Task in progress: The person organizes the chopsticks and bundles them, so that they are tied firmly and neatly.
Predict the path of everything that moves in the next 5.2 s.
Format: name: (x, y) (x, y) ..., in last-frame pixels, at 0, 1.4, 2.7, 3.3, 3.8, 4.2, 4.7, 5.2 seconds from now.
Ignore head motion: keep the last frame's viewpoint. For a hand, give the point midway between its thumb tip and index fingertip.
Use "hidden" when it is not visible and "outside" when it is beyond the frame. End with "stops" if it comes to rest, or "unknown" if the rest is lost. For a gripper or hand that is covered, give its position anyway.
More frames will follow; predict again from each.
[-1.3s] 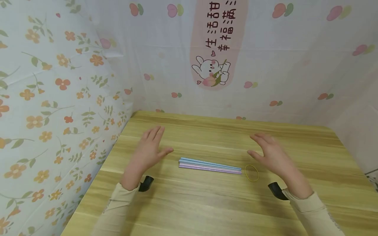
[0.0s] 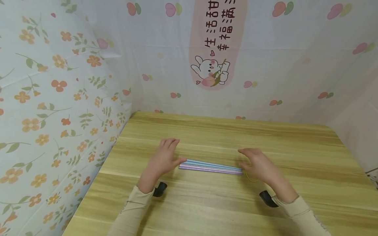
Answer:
left hand: (184, 150) (189, 162) (188, 167) stops
right hand: (242, 158) (236, 169) stops

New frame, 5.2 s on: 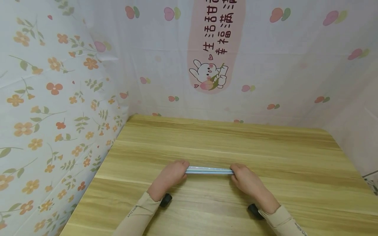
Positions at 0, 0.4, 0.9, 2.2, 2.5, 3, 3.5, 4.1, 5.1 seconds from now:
bunch of pastel blue and purple chopsticks: (209, 170) (208, 170) (208, 169) (207, 164) (207, 164) (206, 165) (208, 163) (208, 162) (208, 158)
left hand: (187, 173) (187, 170) (187, 170) (185, 165) (186, 166) (184, 165) (185, 165) (184, 164) (183, 161)
right hand: (234, 175) (232, 174) (229, 171) (227, 165) (227, 165) (226, 165) (228, 164) (234, 161) (253, 173)

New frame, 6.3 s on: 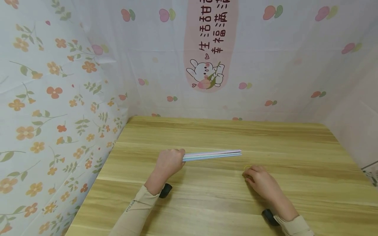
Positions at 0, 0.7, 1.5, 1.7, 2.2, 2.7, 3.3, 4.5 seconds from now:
yellow rubber band: (249, 171) (248, 170) (247, 171) (247, 170) (246, 173) (249, 176) (248, 175) (246, 158)
right hand: (248, 178) (250, 178) (251, 179) (251, 179) (250, 177) (251, 182) (253, 185) (250, 160)

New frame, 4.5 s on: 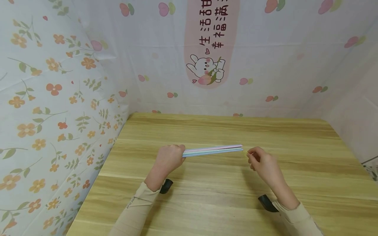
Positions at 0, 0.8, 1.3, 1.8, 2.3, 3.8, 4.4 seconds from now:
yellow rubber band: (247, 154) (237, 148) (233, 154) (233, 155) (231, 156) (242, 151) (237, 151)
right hand: (251, 156) (242, 152) (237, 157) (235, 164) (232, 158) (244, 147) (238, 152)

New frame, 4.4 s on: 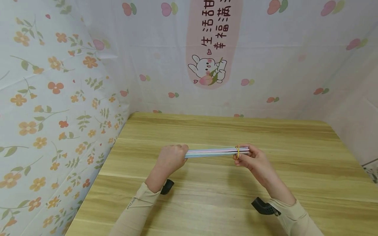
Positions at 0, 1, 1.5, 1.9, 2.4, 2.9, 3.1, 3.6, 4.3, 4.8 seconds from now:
bunch of pastel blue and purple chopsticks: (213, 153) (210, 151) (208, 149) (208, 148) (207, 148) (208, 147) (208, 147) (209, 150) stops
right hand: (239, 152) (250, 153) (245, 158) (241, 164) (235, 167) (243, 159) (247, 156) (250, 155) (246, 152) (244, 152)

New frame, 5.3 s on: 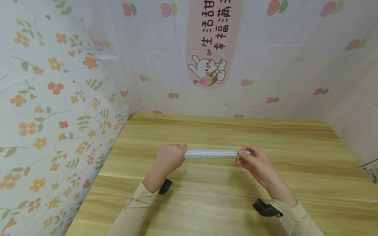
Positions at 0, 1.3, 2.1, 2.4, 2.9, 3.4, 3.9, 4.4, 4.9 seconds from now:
yellow rubber band: (238, 155) (239, 154) (236, 156) (235, 155) (234, 154) (234, 154) (232, 155) stops
right hand: (241, 153) (242, 156) (233, 159) (234, 155) (242, 156) (238, 156) (233, 157) (229, 156) (233, 156)

